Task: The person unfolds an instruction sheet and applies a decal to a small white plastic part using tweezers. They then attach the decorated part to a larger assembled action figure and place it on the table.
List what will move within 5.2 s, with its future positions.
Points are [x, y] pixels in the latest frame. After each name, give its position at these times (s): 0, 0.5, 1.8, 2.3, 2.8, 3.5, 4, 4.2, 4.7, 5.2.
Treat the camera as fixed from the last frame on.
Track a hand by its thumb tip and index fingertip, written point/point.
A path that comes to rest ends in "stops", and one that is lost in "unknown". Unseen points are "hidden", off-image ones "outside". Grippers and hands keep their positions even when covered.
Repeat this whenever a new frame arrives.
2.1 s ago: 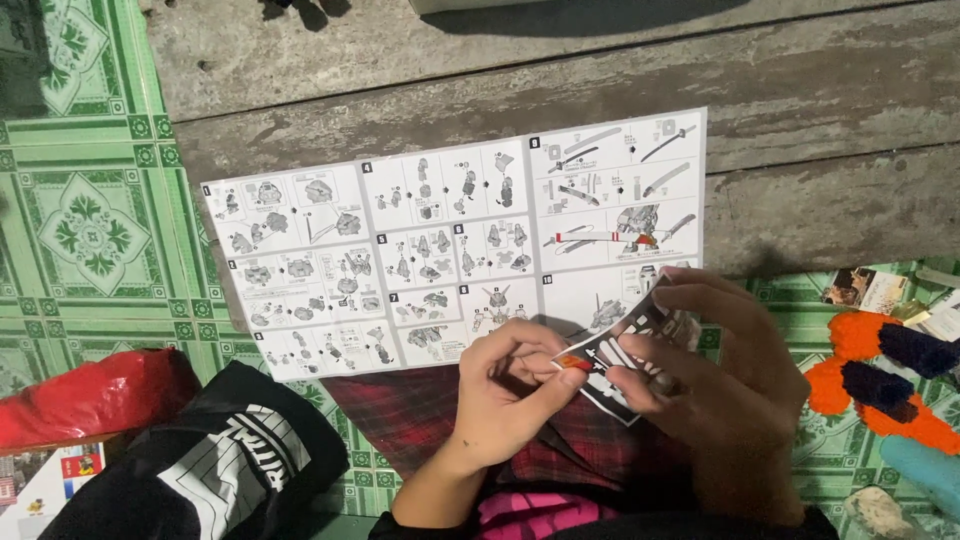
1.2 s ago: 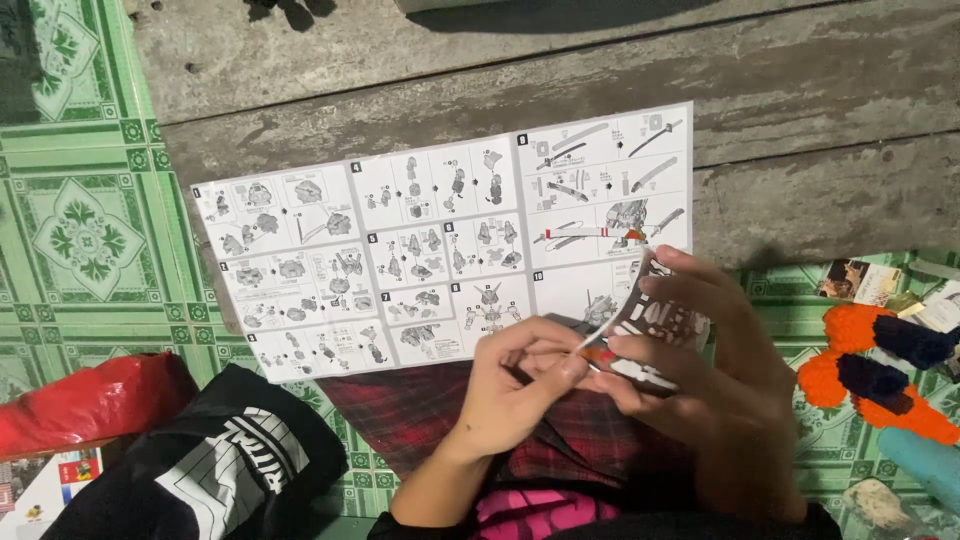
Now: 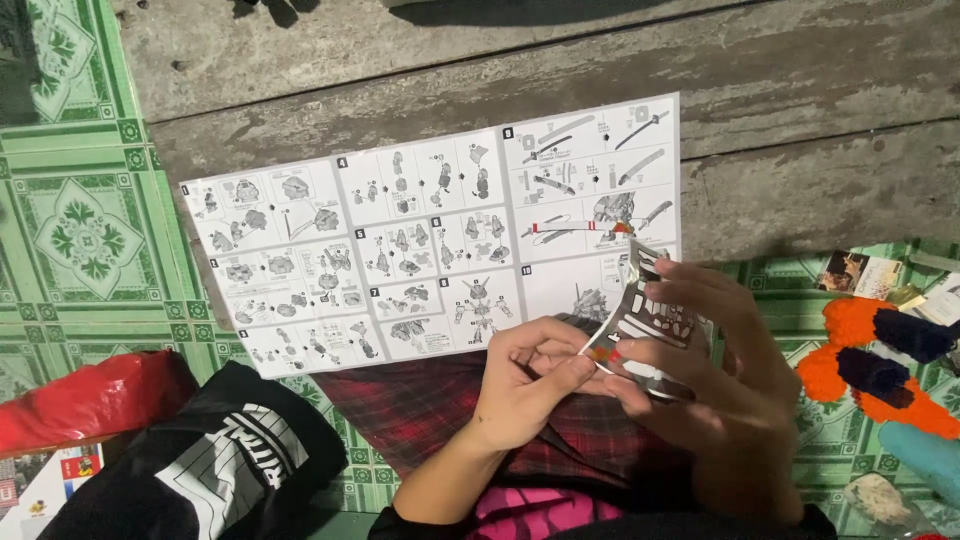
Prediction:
glossy decal sheet: [648, 322] [636, 314] [654, 335] [672, 335] [656, 328] [648, 334] [643, 337] [641, 339] [609, 316] [565, 298]
small red and gold decal: [605, 355] [605, 360] hidden hidden [643, 376] [642, 381] [641, 385] [640, 385] [609, 377] [566, 364]
left hand: [588, 364]/[593, 353] [590, 375]/[592, 365] [632, 402]/[639, 400] [632, 400]/[635, 396] [627, 395]/[628, 393] [625, 404]/[628, 401] [630, 408]/[629, 404] [625, 408]/[626, 403] [597, 394]/[593, 389] [565, 377]/[555, 375]
right hand: [596, 395]/[623, 358] [598, 387]/[609, 354] [670, 413]/[710, 371] [640, 412]/[661, 383] [643, 416]/[647, 397] [637, 412]/[653, 396] [648, 400]/[656, 401] [642, 422]/[647, 400] [616, 414]/[622, 397] [570, 387]/[579, 383]

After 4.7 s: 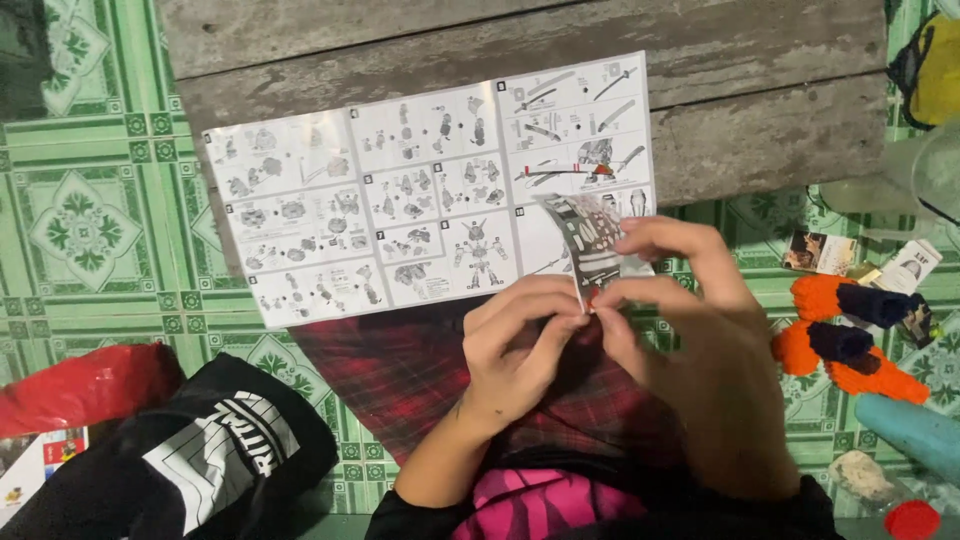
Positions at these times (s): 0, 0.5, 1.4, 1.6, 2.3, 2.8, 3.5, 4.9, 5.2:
glossy decal sheet: [591, 243] [549, 229] [498, 212] [492, 218] [495, 228] [508, 224] [504, 239] [525, 221] [541, 226]
small red and gold decal: [593, 297] [554, 284] [524, 237] [520, 238] [525, 259] [539, 281] hidden [537, 328] [533, 336]
left hand: [582, 320]/[579, 311] [554, 307]/[545, 301] [521, 271]/[512, 266] [523, 268]/[513, 263] [526, 290]/[515, 273] [538, 292]/[527, 296] [525, 287]/[523, 290] [514, 299]/[437, 266] [515, 308]/[507, 301]
right hand: [599, 327]/[604, 307] [558, 299]/[566, 288] [525, 255]/[529, 243] [523, 241]/[531, 248] [523, 265]/[528, 267] [530, 289]/[543, 285] [541, 274]/[551, 276] [546, 334]/[572, 338] [539, 340]/[557, 354]

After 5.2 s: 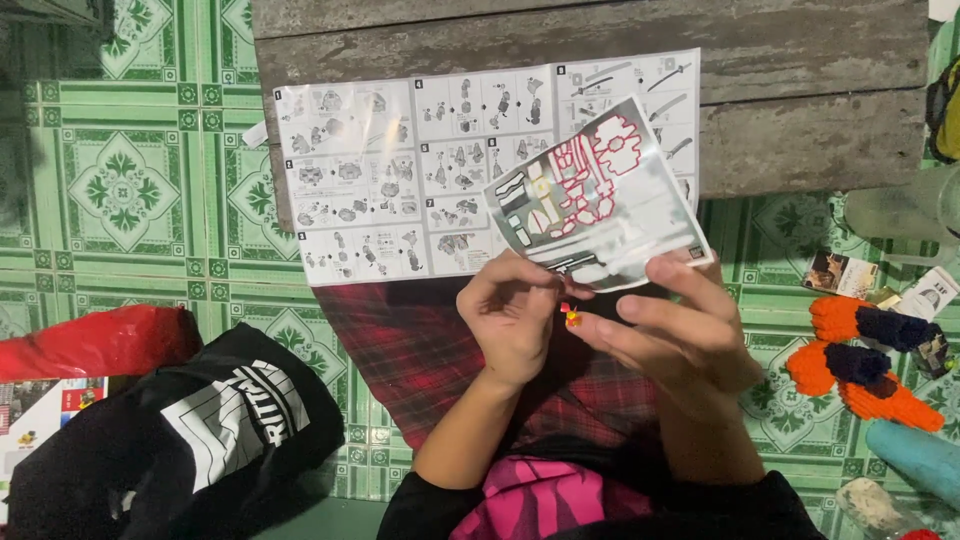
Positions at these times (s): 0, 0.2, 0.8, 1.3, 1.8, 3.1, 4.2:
glossy decal sheet: [597, 199] [606, 207] [610, 208] [593, 196] [427, 105] [434, 98] [434, 98]
white plastic sword sheath part: hidden hidden hidden hidden [615, 149] [615, 149] [643, 226]
small red and gold decal: [570, 314] [568, 321] [576, 318] [578, 317] [595, 328] hidden [672, 229]
left hand: [552, 287]/[545, 280] [553, 295]/[550, 281] [557, 295]/[551, 283] [553, 282]/[542, 273] [445, 166]/[437, 140] [593, 298]/[615, 284] [596, 217]/[598, 191]
right hand: [574, 319]/[594, 331] [576, 314]/[585, 339] [578, 322]/[601, 341] [589, 319]/[599, 331] [604, 321]/[627, 351] [607, 294]/[608, 300] [690, 289]/[705, 263]

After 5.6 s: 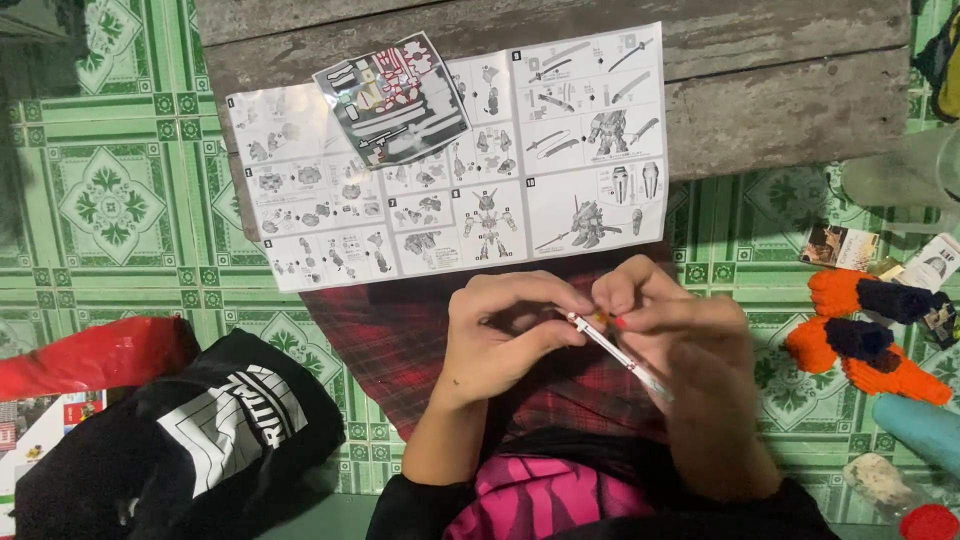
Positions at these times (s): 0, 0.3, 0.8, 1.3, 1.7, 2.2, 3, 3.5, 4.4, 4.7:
white plastic sword sheath part: [619, 354] [617, 361] [613, 359] [609, 358] [606, 358] [597, 334] [600, 355] [593, 337] [586, 327] [585, 327]
small red and gold decal: [607, 320] [600, 330] [589, 328] [589, 330] [592, 336] [609, 341] hidden hidden hidden hidden
left hand: [582, 340]/[578, 307] [584, 348]/[581, 317] [584, 340]/[586, 313] [581, 341]/[583, 313] [580, 345]/[578, 321] [587, 344]/[597, 316] [586, 348]/[588, 316] stops
right hand: [667, 351]/[624, 328] [648, 363]/[615, 345] [650, 374]/[606, 347] [642, 374]/[602, 347] [636, 371]/[606, 343] [606, 359]/[614, 332] [604, 349]/[606, 335] [598, 346]/[608, 335] [595, 341]/[607, 330] [596, 346]/[607, 322]

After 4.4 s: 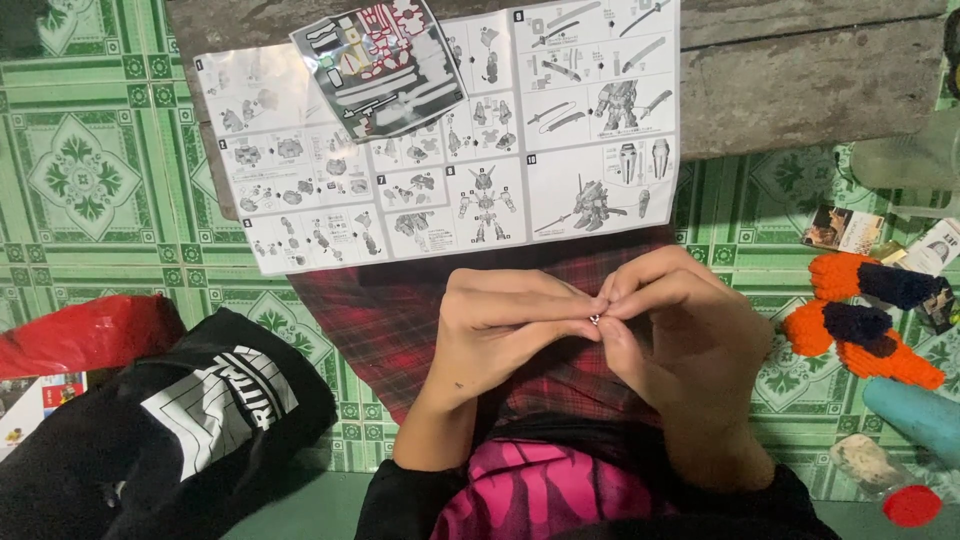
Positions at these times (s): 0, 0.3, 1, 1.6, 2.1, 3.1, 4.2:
white plastic sword sheath part: [595, 321] [594, 320] [600, 348] [600, 348] [599, 352] [622, 342] [597, 335]
left hand: [589, 336]/[597, 308] [589, 331]/[593, 312] [588, 351]/[586, 339] [590, 349]/[589, 341] [592, 348]/[592, 345] [585, 334]/[572, 332] [577, 342]/[560, 330]
right hand: [602, 332]/[616, 322] [603, 338]/[616, 314] [604, 362]/[621, 343] [604, 357]/[621, 337] [602, 360]/[618, 342] [615, 365]/[632, 314] [614, 345]/[627, 334]

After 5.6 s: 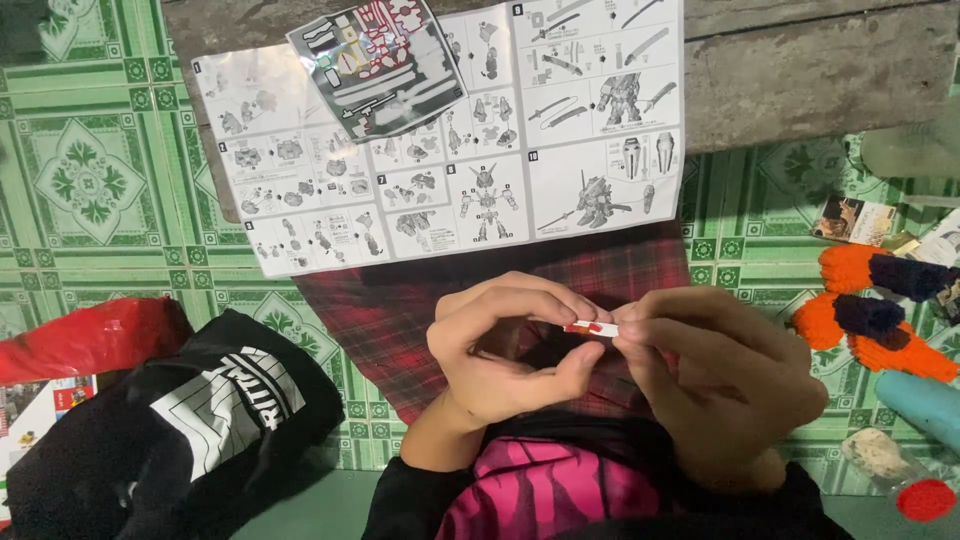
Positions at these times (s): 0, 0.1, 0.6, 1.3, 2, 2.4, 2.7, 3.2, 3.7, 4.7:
glossy decal sheet: [377, 67] [377, 67] [377, 67] [377, 67] [377, 67] [377, 67] [377, 67] [368, 82] [446, 165] [528, 226]
white plastic sword sheath part: [595, 328] [597, 332] [597, 336] [604, 350] [590, 339] [573, 325] [576, 315] [578, 237] [594, 224] [625, 247]
small red and gold decal: [583, 328] [585, 332] hidden hidden hidden hidden [554, 306] [561, 236] [580, 221] [609, 251]
left hand: [598, 351]/[567, 320] [592, 352]/[569, 323] [585, 352]/[561, 331] [576, 352]/[553, 335] [573, 336]/[541, 325] [567, 331]/[540, 312] [564, 322]/[541, 300] [331, 107]/[242, 37] [429, 229]/[376, 161] [488, 289]/[467, 200]
right hand: [621, 340]/[632, 327] [623, 345]/[634, 335] [616, 346]/[629, 344] [607, 369]/[630, 369] [601, 394]/[609, 381] [585, 351]/[593, 353] [588, 336]/[605, 347] [594, 243]/[604, 243] [614, 231]/[627, 230] [641, 256]/[659, 241]

